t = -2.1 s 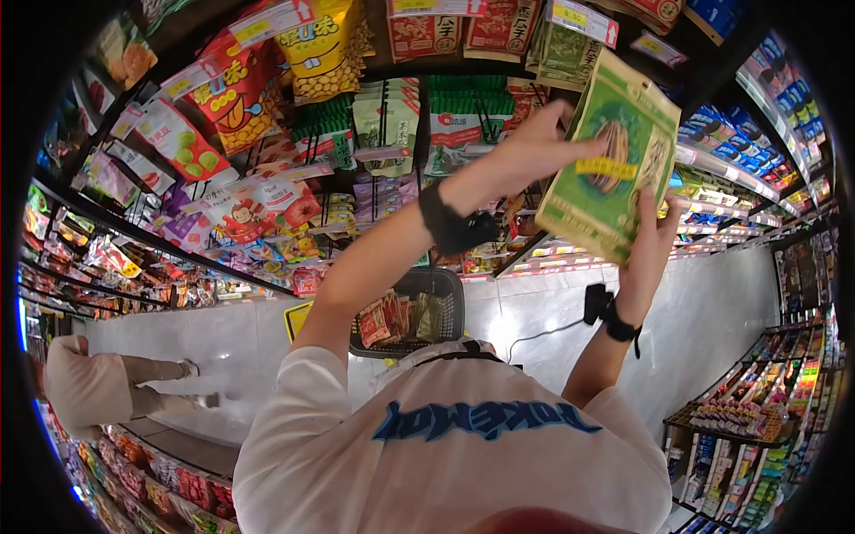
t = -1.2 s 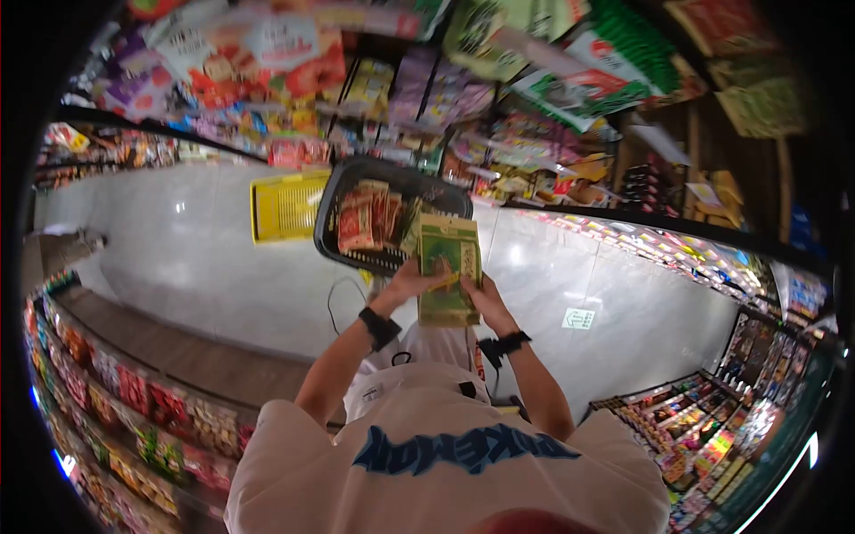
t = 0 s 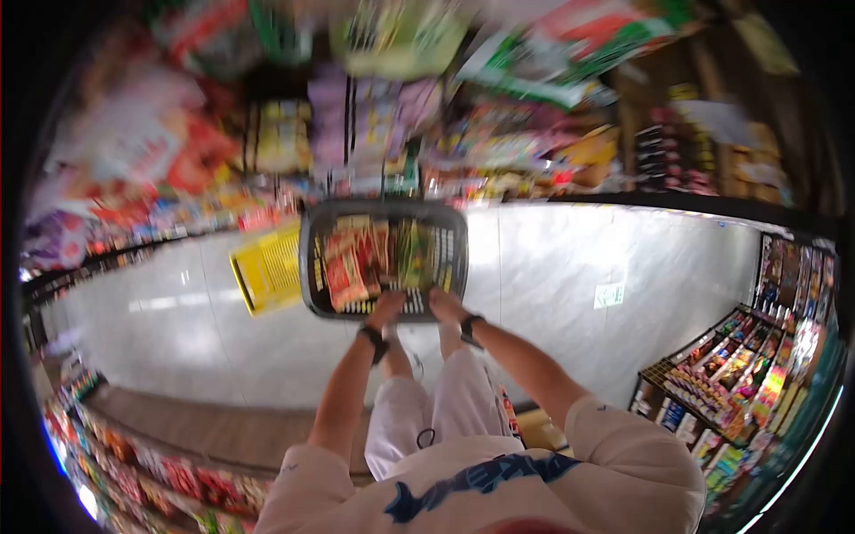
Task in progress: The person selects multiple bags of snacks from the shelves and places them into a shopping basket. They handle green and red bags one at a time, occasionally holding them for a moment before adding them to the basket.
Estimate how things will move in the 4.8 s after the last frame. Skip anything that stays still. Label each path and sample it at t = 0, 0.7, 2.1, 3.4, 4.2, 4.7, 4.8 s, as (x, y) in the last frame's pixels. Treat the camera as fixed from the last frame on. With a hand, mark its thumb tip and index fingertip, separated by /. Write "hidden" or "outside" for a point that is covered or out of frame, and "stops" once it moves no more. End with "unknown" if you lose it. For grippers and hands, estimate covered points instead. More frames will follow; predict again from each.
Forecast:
green and tan seed bag: hidden hidden hidden (430, 318) (415, 257) stops
right hand: (431, 298)/(432, 299) (822, 204)/(809, 179) unknown

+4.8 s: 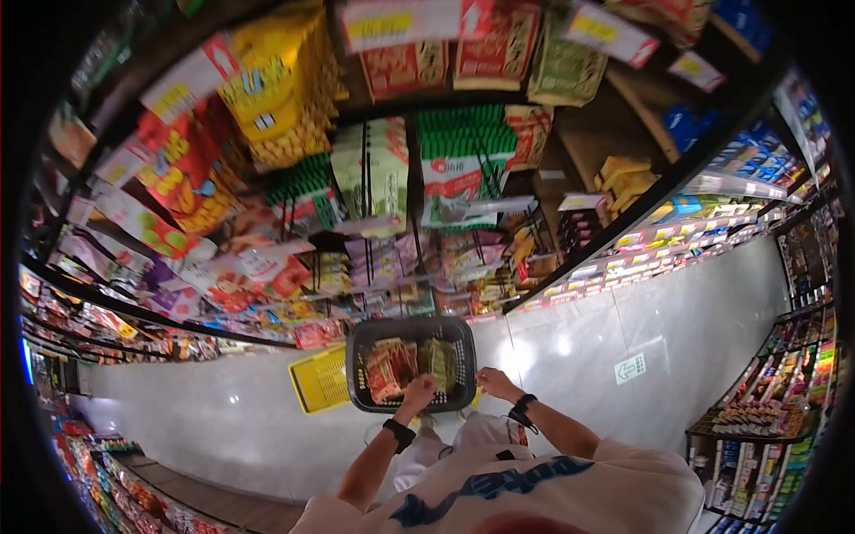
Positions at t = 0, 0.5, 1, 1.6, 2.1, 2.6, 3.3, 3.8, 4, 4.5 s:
green and tan seed bag: (566, 64) (566, 64) (583, 77) (674, 166) (542, 312) (435, 365) (445, 376) (439, 360) stops
left hand: (434, 384)/(436, 380) (547, 118)/(546, 104) (581, 82)/(548, 67) (688, 199)/(651, 166) (528, 368)/(520, 319) (426, 393)/(420, 373) (442, 386)/(433, 380) (433, 395)/(430, 382) (408, 395)/(411, 379) (365, 262)/(360, 244)
right hand: (477, 379)/(476, 378) (608, 107)/(596, 104) (619, 101)/(621, 109) (718, 232)/(691, 228) (572, 374)/(572, 347) (457, 390)/(461, 380) (450, 388)/(456, 386) (449, 393)/(447, 394) (448, 381)/(444, 381) (425, 249)/(421, 242)

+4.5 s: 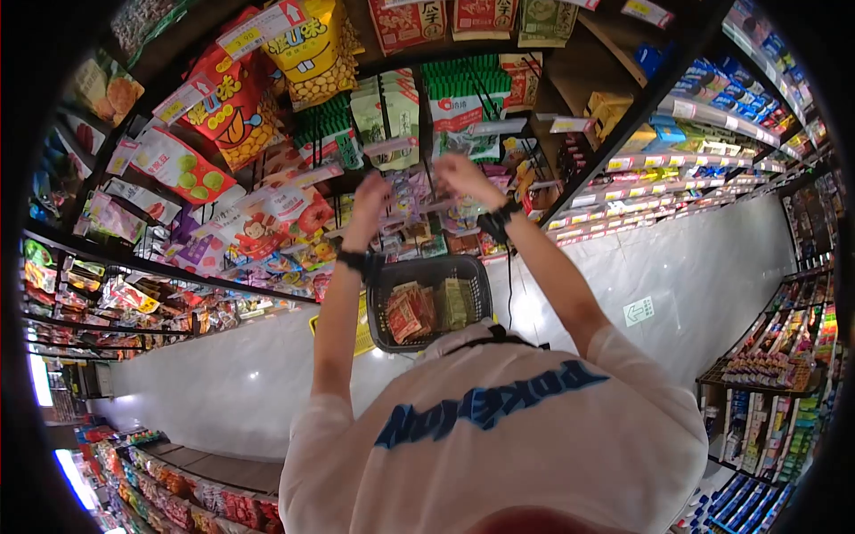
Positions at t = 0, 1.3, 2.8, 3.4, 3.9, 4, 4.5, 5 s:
pale green sunflower seed pouch: (387, 123) (390, 133) (418, 275) (453, 316) (459, 303) stops
left hand: (386, 185)/(380, 173) (382, 159)/(382, 161) (420, 297)/(422, 293) (449, 324)/(448, 325) (464, 318)/(461, 321) (459, 324)/(456, 323) (400, 259)/(405, 256) (375, 145)/(367, 138)
right hand: (437, 172)/(434, 167) (407, 146)/(407, 146) (431, 291)/(428, 288) (453, 329)/(454, 326) (461, 318)/(464, 316) (466, 323)/(468, 323) (458, 253)/(453, 253) (408, 141)/(427, 124)

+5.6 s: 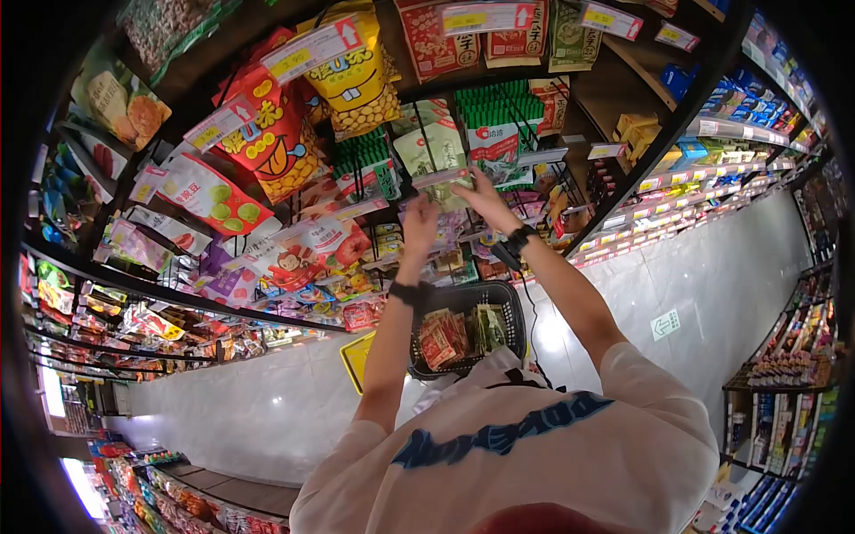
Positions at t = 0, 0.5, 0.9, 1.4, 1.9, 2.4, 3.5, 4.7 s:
pale green sunflower seed pouch: (434, 160) (449, 220) (474, 304) (463, 333) (427, 342) (431, 321) (431, 321) hidden
pale green sunflower seed pouch: hidden (423, 136) (423, 136) (423, 136) (423, 136) (423, 136) (426, 137) (449, 211)
left hand: (435, 205)/(426, 197) (442, 251)/(445, 246) (468, 321)/(472, 316) (456, 342)/(455, 339) (432, 348)/(430, 349) (427, 344)/(431, 343) (416, 186)/(416, 179) (450, 249)/(447, 242)
right hand: (453, 185)/(459, 172) (474, 240)/(473, 222) (492, 316)/(488, 304) (470, 338)/(471, 337) (439, 354)/(440, 354) (472, 321)/(473, 319) (438, 159)/(453, 145) (482, 240)/(485, 226)

